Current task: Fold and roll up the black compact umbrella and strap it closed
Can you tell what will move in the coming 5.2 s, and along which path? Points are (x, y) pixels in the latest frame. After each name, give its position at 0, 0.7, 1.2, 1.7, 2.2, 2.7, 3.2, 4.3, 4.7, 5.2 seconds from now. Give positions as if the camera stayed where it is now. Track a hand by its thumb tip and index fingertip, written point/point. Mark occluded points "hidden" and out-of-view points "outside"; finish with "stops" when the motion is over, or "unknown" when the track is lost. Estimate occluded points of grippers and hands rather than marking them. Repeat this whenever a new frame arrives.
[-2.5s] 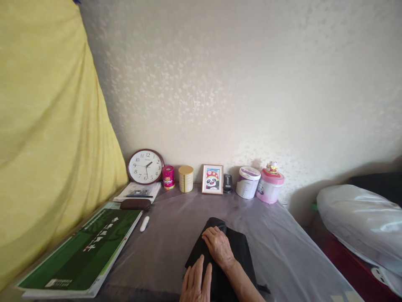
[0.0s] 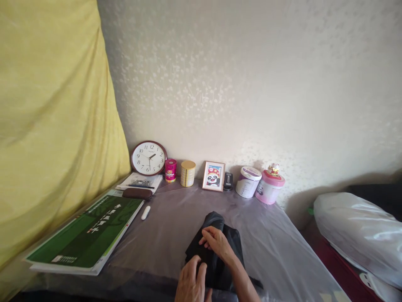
left hand: (202, 287)/(204, 264) (195, 275)/(207, 253) (195, 287)/(203, 252) (197, 294)/(202, 250) (197, 294)/(201, 249) (197, 298)/(202, 250) (197, 297)/(201, 256) (195, 281)/(205, 253) (194, 289)/(203, 252) (196, 285)/(201, 247)
right hand: (204, 231)/(201, 234) (209, 232)/(204, 228) (215, 214)/(212, 212) unknown

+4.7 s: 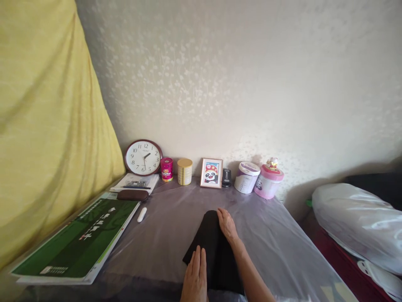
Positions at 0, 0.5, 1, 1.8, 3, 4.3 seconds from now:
left hand: (195, 289)/(203, 251) (196, 286)/(200, 247) (193, 283)/(196, 244) (196, 292)/(200, 247) (198, 289)/(206, 260) (193, 290)/(201, 246)
right hand: (220, 212)/(217, 209) (238, 230)/(234, 235) unknown

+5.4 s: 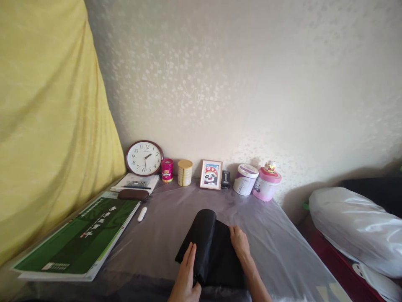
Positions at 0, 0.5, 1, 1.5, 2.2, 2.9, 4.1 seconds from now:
left hand: (189, 282)/(195, 244) (191, 294)/(199, 248) (191, 293)/(198, 256) (189, 291)/(197, 259) (188, 273)/(200, 252) (184, 282)/(192, 243) (185, 292)/(196, 248)
right hand: (230, 226)/(228, 233) (220, 214)/(219, 219) (208, 213)/(209, 215) (202, 224)/(199, 224) (202, 226)/(195, 224) (229, 226)/(225, 228) (221, 214)/(220, 222)

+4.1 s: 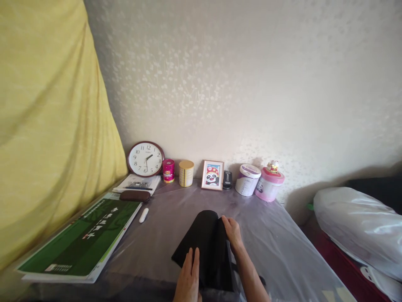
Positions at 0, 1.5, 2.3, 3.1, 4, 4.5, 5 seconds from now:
black compact umbrella: (206, 249) (203, 247) (202, 247) (212, 241) (209, 247) stops
left hand: (187, 295)/(198, 250) (191, 271)/(201, 252) (180, 288)/(194, 247) (181, 265)/(190, 248) (188, 282)/(190, 249) (189, 286)/(190, 249) (191, 291)/(192, 251)
right hand: (223, 215)/(221, 223) (202, 235)/(196, 235) (221, 230)/(215, 227) unknown

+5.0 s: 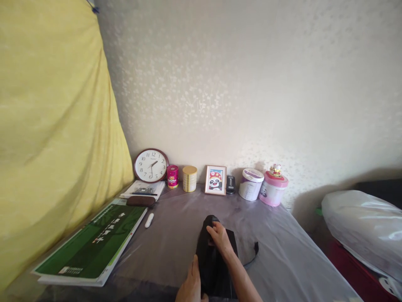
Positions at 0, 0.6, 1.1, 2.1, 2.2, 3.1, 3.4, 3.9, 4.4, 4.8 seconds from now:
left hand: (196, 298)/(196, 257) (195, 295)/(196, 265) (191, 279)/(201, 258) (195, 301)/(200, 255) (195, 301)/(200, 255) outside/(200, 255) outside/(199, 255) outside/(196, 261) (196, 293)/(204, 258) (193, 290)/(203, 260)
right hand: (207, 226)/(208, 224) (203, 233)/(199, 232) (201, 242)/(196, 248) (235, 245)/(234, 245) (235, 245)/(235, 246) (225, 234)/(224, 235) (213, 226)/(211, 227) (204, 229)/(202, 234) (200, 240)/(197, 246) (201, 242)/(195, 246)

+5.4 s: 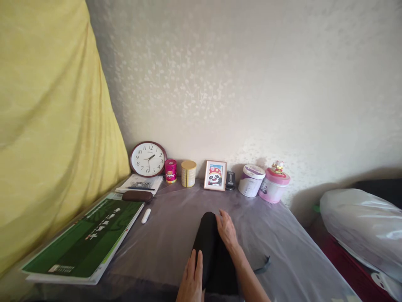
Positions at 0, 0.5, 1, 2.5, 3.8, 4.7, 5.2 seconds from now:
left hand: (194, 290)/(200, 253) (193, 296)/(199, 252) (191, 300)/(197, 252) (187, 293)/(191, 255) (192, 287)/(191, 257) (190, 284)/(190, 256) (191, 283)/(191, 251)
right hand: (219, 215)/(218, 211) (228, 242)/(227, 242) (214, 232)/(214, 226) (200, 239)/(192, 237) (222, 240)/(223, 237) (200, 235)/(200, 228) (196, 246)/(189, 241)

